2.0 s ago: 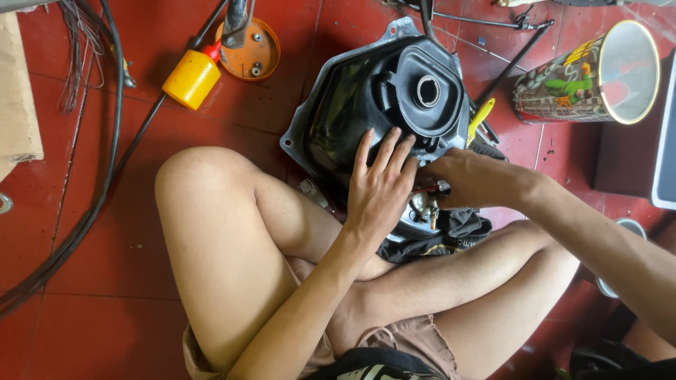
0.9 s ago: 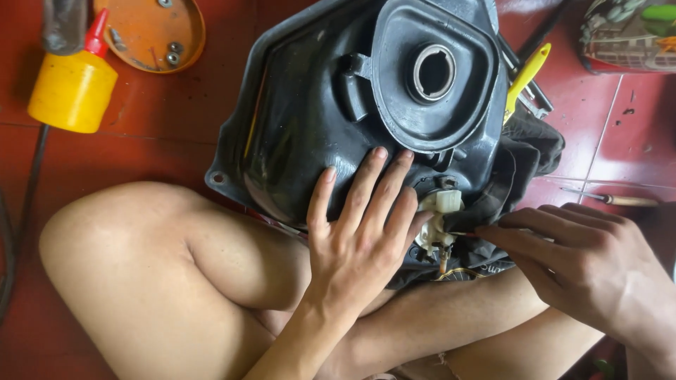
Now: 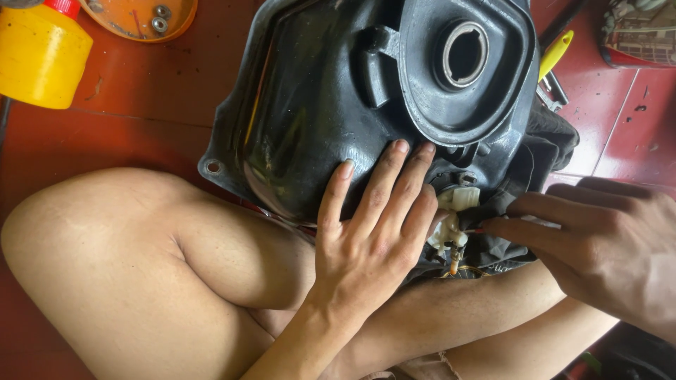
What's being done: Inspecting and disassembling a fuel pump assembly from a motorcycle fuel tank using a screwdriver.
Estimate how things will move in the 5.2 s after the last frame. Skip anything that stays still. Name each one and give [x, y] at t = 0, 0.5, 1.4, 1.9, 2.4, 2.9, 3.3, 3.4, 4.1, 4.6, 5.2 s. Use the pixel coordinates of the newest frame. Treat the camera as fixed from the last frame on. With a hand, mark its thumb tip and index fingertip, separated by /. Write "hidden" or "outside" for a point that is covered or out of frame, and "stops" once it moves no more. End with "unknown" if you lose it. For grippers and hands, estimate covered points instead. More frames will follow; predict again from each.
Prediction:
clear-handled screwdriver with red shaft: [482, 230] [481, 234] [487, 230] [514, 219] [579, 201] [637, 212] [583, 198] [583, 194] [572, 189] stops
left hand: [429, 187]/[425, 198] [428, 187]/[425, 199] [429, 192]/[425, 197] [431, 190]/[427, 199] [466, 232]/[480, 224] [476, 186]/[489, 186] [482, 182]/[498, 173] [487, 180]/[498, 173] [491, 178]/[495, 177] [489, 181]/[497, 176] [489, 188]/[495, 177]
right hand: [521, 217]/[482, 223] [521, 227]/[486, 225] [518, 222]/[490, 223] [534, 228]/[503, 214] [590, 202]/[625, 130] [577, 241]/[540, 231] [491, 223]/[507, 215] [496, 220]/[506, 217] [482, 214]/[501, 220] [486, 213]/[507, 217] [486, 211]/[510, 215]

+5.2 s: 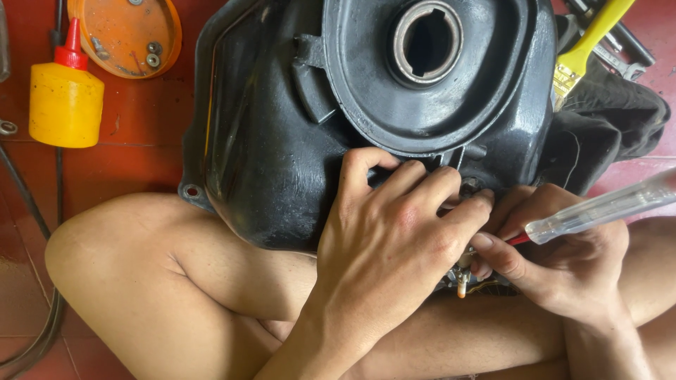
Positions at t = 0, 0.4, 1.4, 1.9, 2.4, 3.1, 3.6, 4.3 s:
clear-handled screwdriver with red shaft: [586, 214] [584, 210] [567, 243] [575, 230] [563, 241] [561, 236] [567, 260] [564, 238]
left hand: [477, 215]/[480, 203] [474, 212]/[482, 199] [469, 199]/[470, 206] [464, 197]/[466, 204] [463, 194]/[461, 211] [476, 216]/[461, 216] [465, 218]/[464, 211] [478, 207]/[454, 230]
right hand: [477, 241]/[506, 246] [483, 244]/[509, 243] [483, 270]/[499, 259] [501, 262]/[521, 248] [492, 270]/[504, 251] [511, 278]/[520, 253] [485, 275]/[502, 292] [502, 267]/[513, 256]

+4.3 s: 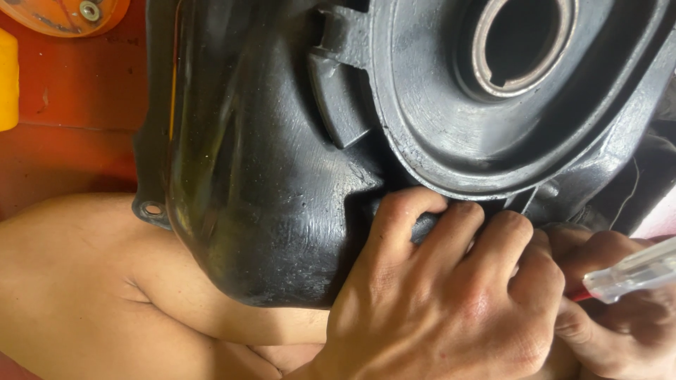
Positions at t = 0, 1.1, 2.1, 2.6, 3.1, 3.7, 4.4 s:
clear-handled screwdriver with red shaft: [628, 274] [631, 290] [629, 297] [627, 284] [631, 297] [637, 285] outside
left hand: [563, 253]/[518, 274] [546, 251]/[526, 266] [551, 254]/[519, 284] [561, 254]/[516, 289] [553, 258]/[523, 276] [567, 247]/[512, 282] [515, 236]/[598, 220]
right hand: [544, 299]/[553, 285] [558, 317]/[551, 308] [531, 310]/[566, 331] [556, 318]/[550, 313] [550, 318]/[534, 312] [548, 312]/[544, 291] [666, 342]/[625, 304]

